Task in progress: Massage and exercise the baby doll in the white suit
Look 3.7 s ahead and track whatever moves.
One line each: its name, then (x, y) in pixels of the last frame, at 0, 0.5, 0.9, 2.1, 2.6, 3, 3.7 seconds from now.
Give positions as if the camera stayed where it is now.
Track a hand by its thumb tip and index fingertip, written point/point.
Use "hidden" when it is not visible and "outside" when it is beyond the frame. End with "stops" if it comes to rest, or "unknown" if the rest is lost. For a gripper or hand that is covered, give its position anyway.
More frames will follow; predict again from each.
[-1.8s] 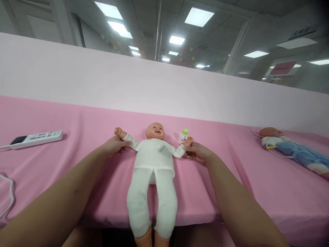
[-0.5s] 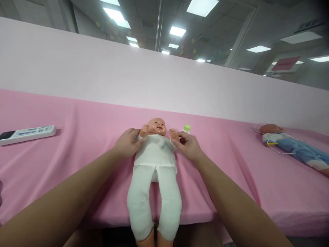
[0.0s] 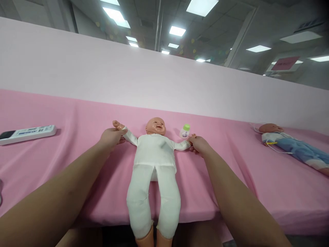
right hand: (188, 140)/(190, 141) (172, 152)/(168, 144) (168, 159)/(160, 153) unknown

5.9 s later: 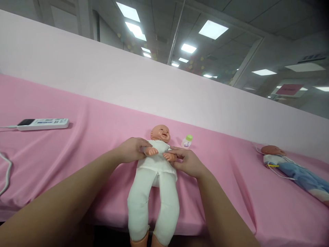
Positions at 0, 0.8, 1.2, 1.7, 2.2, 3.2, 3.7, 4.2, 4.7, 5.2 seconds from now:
left hand: (147, 154)/(152, 148) (141, 138)/(140, 138) (147, 149)/(155, 143) (142, 141)/(139, 143) (136, 137)/(133, 141) (146, 144)/(145, 142) (134, 136)/(126, 131) (130, 135)/(120, 126) (131, 136)/(123, 128) (134, 136)/(128, 130)
right hand: (173, 162)/(167, 152) (181, 148)/(183, 138) (169, 162)/(166, 151) (178, 148)/(177, 145) (182, 146)/(182, 146) (174, 151)/(172, 148) unknown

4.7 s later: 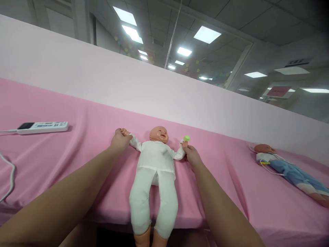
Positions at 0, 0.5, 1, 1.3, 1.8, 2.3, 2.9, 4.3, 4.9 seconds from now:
left hand: (131, 137)/(123, 130) (133, 138)/(128, 132) (138, 141)/(136, 137) (141, 140)/(138, 134) (146, 144)/(147, 133) unknown
right hand: (183, 147)/(182, 146) (183, 146)/(182, 147) (182, 146)/(182, 144) (178, 146)/(179, 139) (175, 150)/(175, 140) (173, 151)/(173, 140) (172, 152)/(170, 142) (184, 146)/(185, 144) (171, 152)/(167, 142)

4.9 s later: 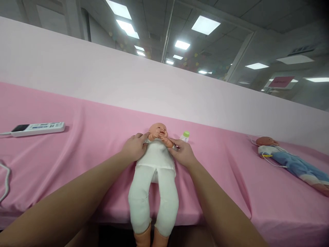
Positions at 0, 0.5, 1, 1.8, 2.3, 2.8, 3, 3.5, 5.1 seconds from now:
left hand: (146, 143)/(150, 133) (144, 141)/(146, 133) (136, 136)/(132, 139) (145, 144)/(149, 137) (142, 142)/(144, 139) (134, 138)/(131, 138) (135, 138)/(132, 138) (142, 144)/(146, 138) (141, 137)/(141, 136)
right hand: (170, 148)/(166, 138) (175, 143)/(176, 136) (182, 143)/(180, 146) (167, 151)/(165, 143) (173, 145)/(172, 143) (182, 142)/(183, 149) (182, 141)/(183, 147) (171, 147)/(172, 141) (176, 143)/(177, 139)

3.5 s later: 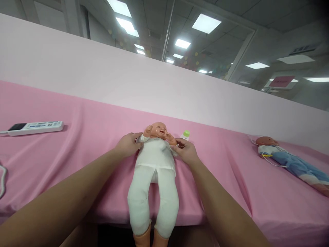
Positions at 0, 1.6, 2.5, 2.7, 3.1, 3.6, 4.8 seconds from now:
left hand: (142, 143)/(146, 138) (141, 136)/(141, 136) (147, 143)/(151, 134) (144, 140)/(145, 136) (135, 134)/(134, 135) (136, 132)/(134, 136) (134, 133)/(132, 134)
right hand: (171, 146)/(172, 141) (176, 143)/(177, 138) (169, 147)/(167, 138) (174, 144)/(174, 139) (182, 144)/(184, 148) (180, 141)/(183, 141) (182, 144)/(184, 147)

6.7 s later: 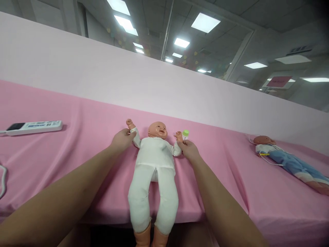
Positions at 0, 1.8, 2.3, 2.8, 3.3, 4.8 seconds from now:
left hand: (136, 133)/(132, 138) (137, 135)/(135, 138) (143, 138)/(143, 137) (139, 135)/(136, 138) (137, 135)/(135, 138) (140, 137)/(137, 139)

